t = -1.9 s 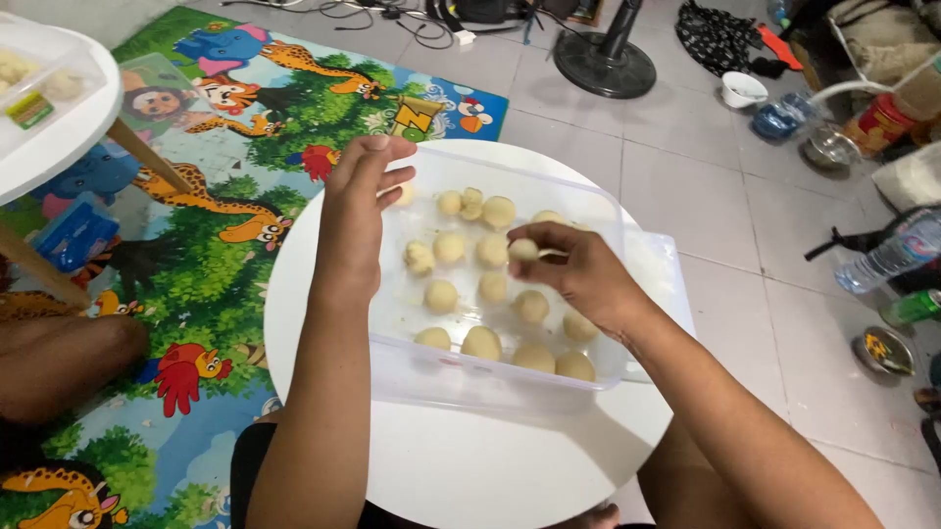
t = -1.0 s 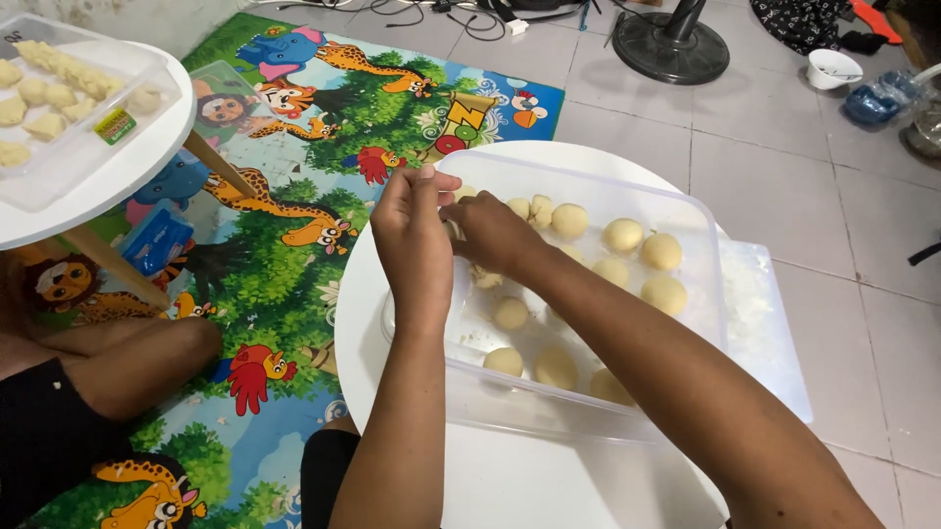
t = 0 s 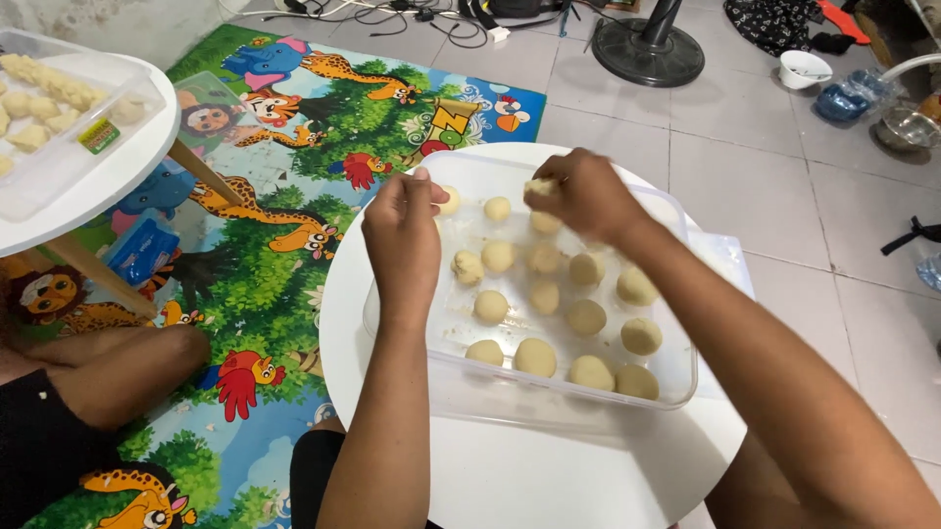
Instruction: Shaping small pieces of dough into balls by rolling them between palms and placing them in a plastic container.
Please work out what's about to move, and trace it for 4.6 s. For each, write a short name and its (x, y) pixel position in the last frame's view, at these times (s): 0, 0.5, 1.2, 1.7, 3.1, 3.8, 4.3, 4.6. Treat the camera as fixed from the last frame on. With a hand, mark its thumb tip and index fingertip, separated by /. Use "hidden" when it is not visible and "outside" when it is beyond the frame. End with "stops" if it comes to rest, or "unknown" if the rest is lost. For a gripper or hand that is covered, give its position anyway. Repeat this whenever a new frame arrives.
large pale dough piece: (541, 190) (622, 296) (641, 303) (652, 298) (555, 267) (533, 295) (545, 283) (517, 301)
lumpy dough piece: (468, 267) (468, 267) (468, 267) (454, 271) (410, 286) stops
left hand: (424, 174)/(445, 199) (432, 233)/(436, 233) (436, 249)/(446, 228) (444, 272)/(444, 256) (516, 216)/(537, 234) (499, 185)/(508, 250) (517, 203)/(540, 223) (473, 203)/(496, 276)
right hand: (529, 201)/(543, 182) (622, 292)/(588, 273) (633, 297)/(598, 284) (644, 290)/(610, 276) (582, 371)/(574, 239) (702, 238)/(665, 232) (553, 321)/(554, 273) (551, 324)/(550, 289)

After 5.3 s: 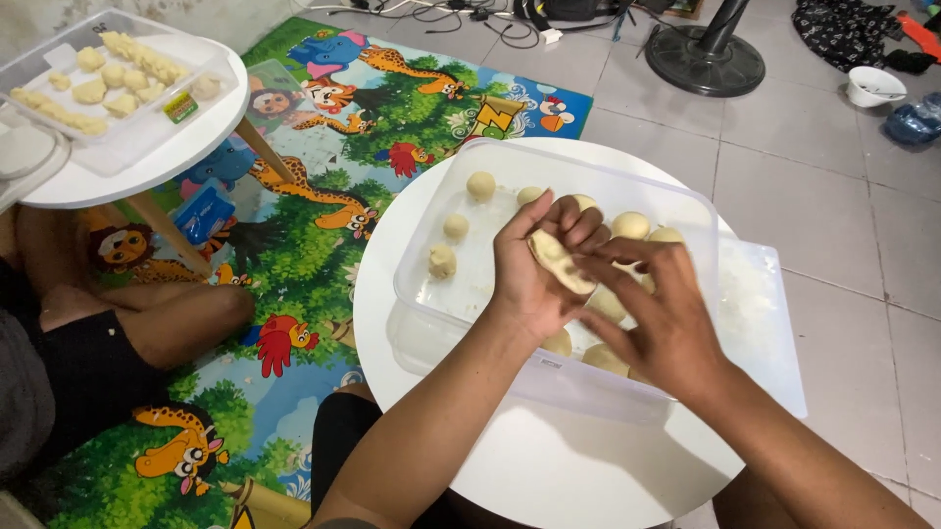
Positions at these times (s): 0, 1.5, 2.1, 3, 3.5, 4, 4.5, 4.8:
large pale dough piece: (560, 262) (626, 253) (627, 231) (606, 246) (606, 248) (622, 252) (607, 251) (612, 259)
left hand: (545, 187)/(556, 227) (617, 231)/(644, 243) (615, 227)/(627, 233) (594, 197)/(624, 243) (603, 215)/(626, 242) (652, 270)/(663, 247) (607, 220)/(632, 225) (640, 274)/(652, 250)
right hand: (573, 304)/(582, 261) (638, 256)/(641, 238) (625, 257)/(647, 221) (619, 264)/(623, 241) (616, 267)/(619, 243) (635, 261)/(644, 256) (608, 270)/(616, 245) (627, 270)/(625, 265)

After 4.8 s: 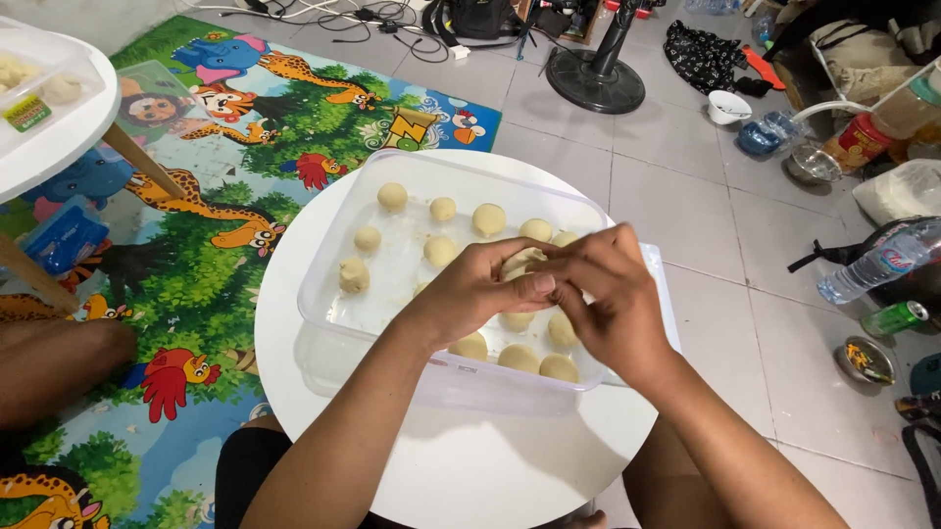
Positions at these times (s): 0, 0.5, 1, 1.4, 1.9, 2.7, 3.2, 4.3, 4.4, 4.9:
large pale dough piece: (523, 269) (520, 265) (533, 255) (520, 267) (541, 274) (535, 273) (526, 272) (526, 316) (530, 332) (506, 268)
left hand: (548, 281)/(559, 258) (513, 218)/(548, 239) (549, 259)/(562, 237) (522, 236)/(536, 248) (527, 253)/(540, 274) (557, 287)/(560, 287) (514, 235)/(541, 270) (553, 286)/(543, 339) (559, 323)/(546, 371) (522, 242)/(538, 277)
right hand: (537, 278)/(535, 274) (529, 277)/(530, 256) (547, 263)/(544, 267) (523, 283)/(529, 266) (531, 288)/(567, 250) (546, 287)/(564, 269) (531, 288)/(539, 268) (544, 308)/(547, 308) (543, 324)/(554, 323) (537, 301)/(549, 253)

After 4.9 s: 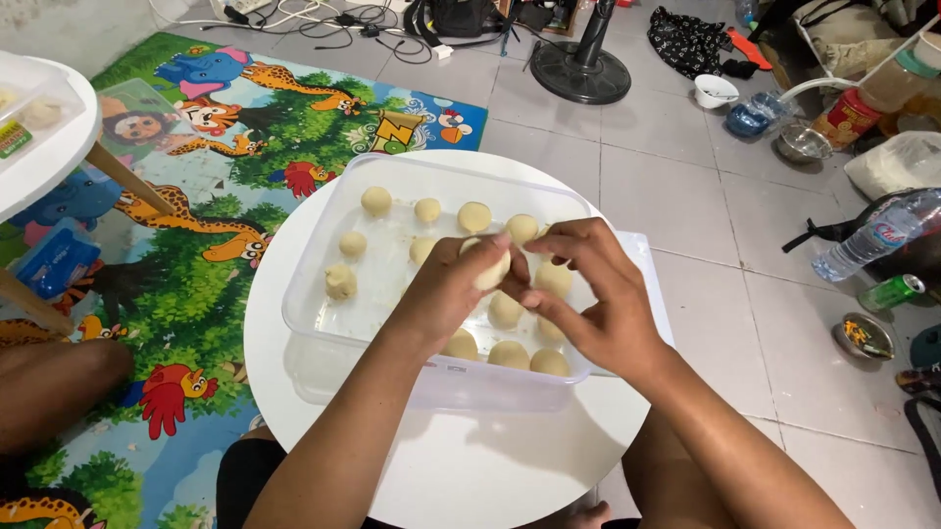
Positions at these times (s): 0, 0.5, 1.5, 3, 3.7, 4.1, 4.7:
large pale dough piece: (487, 263) (494, 252) (516, 267) (478, 279) hidden hidden hidden
left hand: (501, 237)/(520, 271) (489, 224)/(518, 244) (520, 233)/(538, 266) (470, 202)/(518, 199) (459, 228)/(531, 244) (490, 245)/(572, 238) (490, 238)/(544, 216)
right hand: (517, 295)/(527, 246) (507, 294)/(506, 238) (500, 282)/(514, 252) (474, 298)/(464, 252) (475, 319)/(469, 203) (418, 409)/(398, 259) (447, 324)/(435, 202)

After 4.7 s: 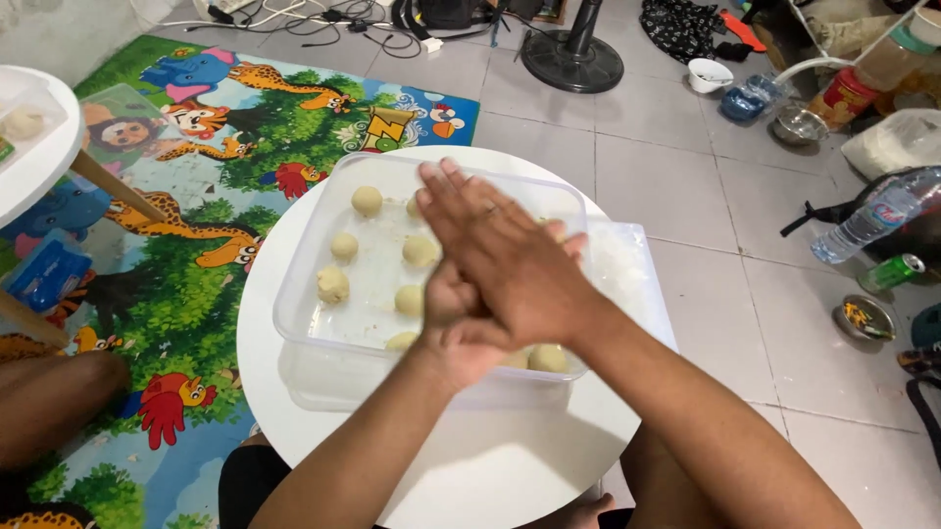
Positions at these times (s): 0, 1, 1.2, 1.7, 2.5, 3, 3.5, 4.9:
left hand: (481, 234)/(536, 210) (421, 208)/(505, 200) (466, 364)/(489, 202) (486, 227)/(580, 243) (484, 250)/(603, 266) (460, 227)/(511, 220) (412, 200)/(508, 198) (444, 226)/(520, 198)
right hand: (438, 324)/(422, 200) (429, 351)/(428, 246) (432, 361)/(402, 233) (431, 333)/(426, 205) (440, 339)/(420, 235) (459, 318)/(444, 208) (467, 314)/(465, 215) (413, 388)/(392, 265)

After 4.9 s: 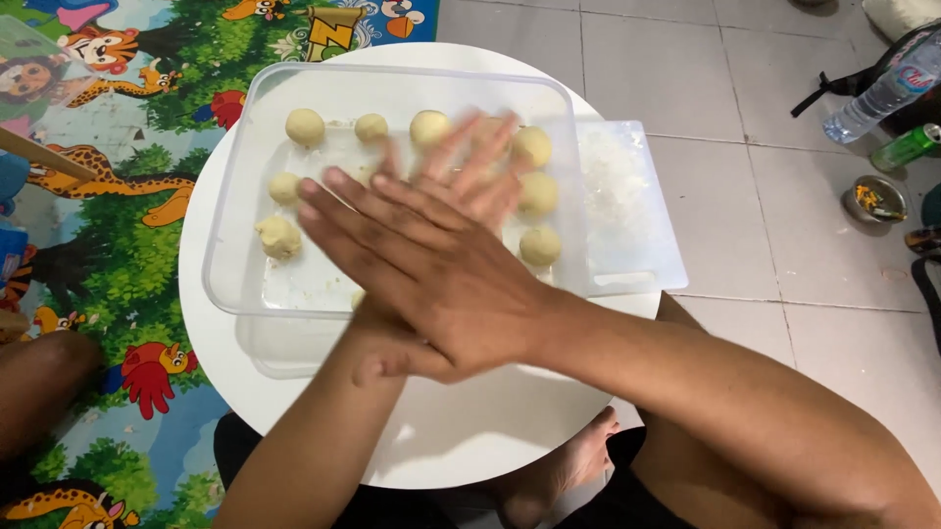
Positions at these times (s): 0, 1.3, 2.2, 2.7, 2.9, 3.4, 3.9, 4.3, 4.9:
large pale dough piece: hidden hidden (474, 171) (477, 165) (476, 168) (475, 200) (460, 184) (451, 189) (469, 236)
left hand: (378, 159)/(476, 110) (311, 139)/(389, 102) (453, 161)/(476, 156) (458, 171)/(483, 132) (489, 194)/(485, 130) (476, 172)/(499, 169) (441, 160)/(434, 101) (456, 166)/(469, 166) (491, 212)/(501, 245)
right hand: (358, 368)/(315, 218) (415, 255)/(369, 206) (473, 194)/(460, 154) (478, 183)/(474, 154) (486, 171)/(489, 157) (484, 180)/(473, 185) (466, 195)/(453, 153) (447, 204)/(467, 185) (484, 222)/(501, 183)

